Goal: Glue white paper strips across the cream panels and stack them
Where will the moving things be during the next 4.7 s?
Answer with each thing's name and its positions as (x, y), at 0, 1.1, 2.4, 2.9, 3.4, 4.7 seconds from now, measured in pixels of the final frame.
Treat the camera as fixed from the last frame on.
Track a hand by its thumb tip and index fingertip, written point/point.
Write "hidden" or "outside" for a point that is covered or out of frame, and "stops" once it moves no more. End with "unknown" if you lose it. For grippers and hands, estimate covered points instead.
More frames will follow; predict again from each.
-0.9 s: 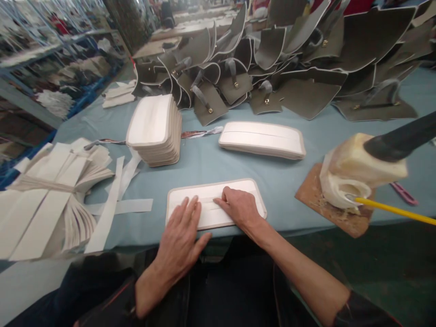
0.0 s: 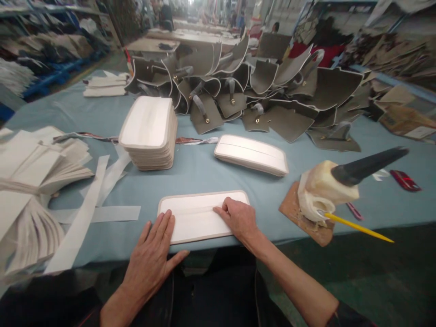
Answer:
cream panel with centre seam: (251, 152) (251, 152) (251, 152) (246, 149) (246, 138) (205, 216)
left hand: (187, 253)/(175, 217) (225, 253)/(219, 216) unknown
right hand: (217, 208)/(225, 211) (213, 233)/(217, 209) (256, 181)/(260, 167) (248, 162)/(250, 154) (265, 151)/(258, 144) (228, 233)/(209, 214)

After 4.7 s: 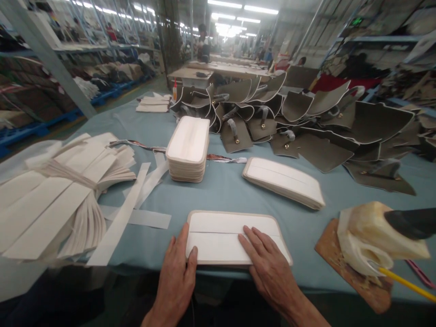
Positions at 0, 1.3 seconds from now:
right hand: (257, 262)/(239, 236) (247, 263)/(237, 236)

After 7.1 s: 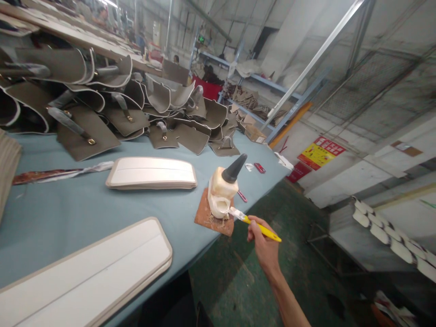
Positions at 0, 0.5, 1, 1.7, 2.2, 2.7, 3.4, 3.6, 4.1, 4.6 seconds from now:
cream panel with centre seam: (89, 275) (89, 275) (89, 275) (89, 275) (83, 297) (93, 292) (85, 301) stops
yellow-handled glue brush: (255, 224) (258, 227) (206, 235) (121, 269) (150, 220) (152, 216) (120, 258) (122, 259) (120, 266) (28, 325)
right hand: (250, 221)/(245, 219) (257, 219)/(254, 221) (208, 230)/(209, 240) (121, 258)/(122, 264) (150, 221)/(145, 215) (150, 221)/(143, 213) (133, 243)/(115, 254) (132, 245)/(123, 256) (125, 252)/(125, 259) (23, 307)/(38, 314)

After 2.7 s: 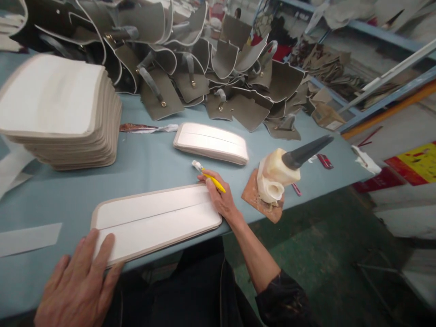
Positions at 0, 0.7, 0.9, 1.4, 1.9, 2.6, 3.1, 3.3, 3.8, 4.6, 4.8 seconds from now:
yellow-handled glue brush: (209, 177) (187, 203) (187, 204) (184, 209) (136, 223) (137, 226) (197, 207) (216, 200) (237, 194) (126, 223) (111, 225)
left hand: (116, 263)/(111, 238) (114, 265)/(107, 241) (113, 266)/(105, 244) (118, 273)/(127, 254) (116, 270)/(125, 252) (120, 268)/(125, 253) (124, 262)/(128, 247) (125, 263)/(130, 242) (127, 262)/(132, 242) (117, 267)/(125, 252) (117, 268)/(125, 253)
right hand: (208, 180)/(202, 173) (199, 194)/(183, 198) (196, 196)/(186, 202) (190, 199)/(187, 205) (135, 211)/(139, 219) (131, 218)/(132, 226) (195, 199)/(190, 207) (215, 191)/(210, 201) (237, 187)/(230, 195) (118, 214)/(121, 225) (102, 217)/(106, 227)

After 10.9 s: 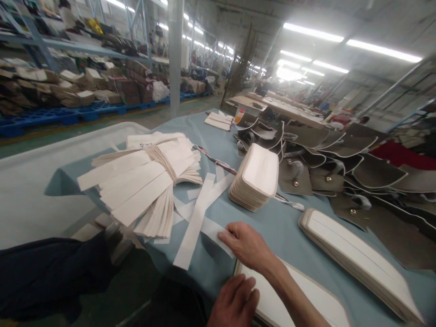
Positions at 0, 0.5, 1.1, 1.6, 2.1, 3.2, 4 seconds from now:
white paper strip: (208, 228) (230, 234) (271, 270) outside outside (301, 315) (300, 316)
left hand: (253, 315)/(255, 292) (223, 256)/(220, 246) (230, 255)/(244, 258) (266, 284)/(263, 284) outside (250, 300)/(253, 288) (247, 296)/(253, 289)
right hand: (220, 234)/(230, 247) (230, 224)/(238, 243) (285, 275)/(284, 297) outside outside (279, 278)/(287, 296) (264, 264)/(269, 280)

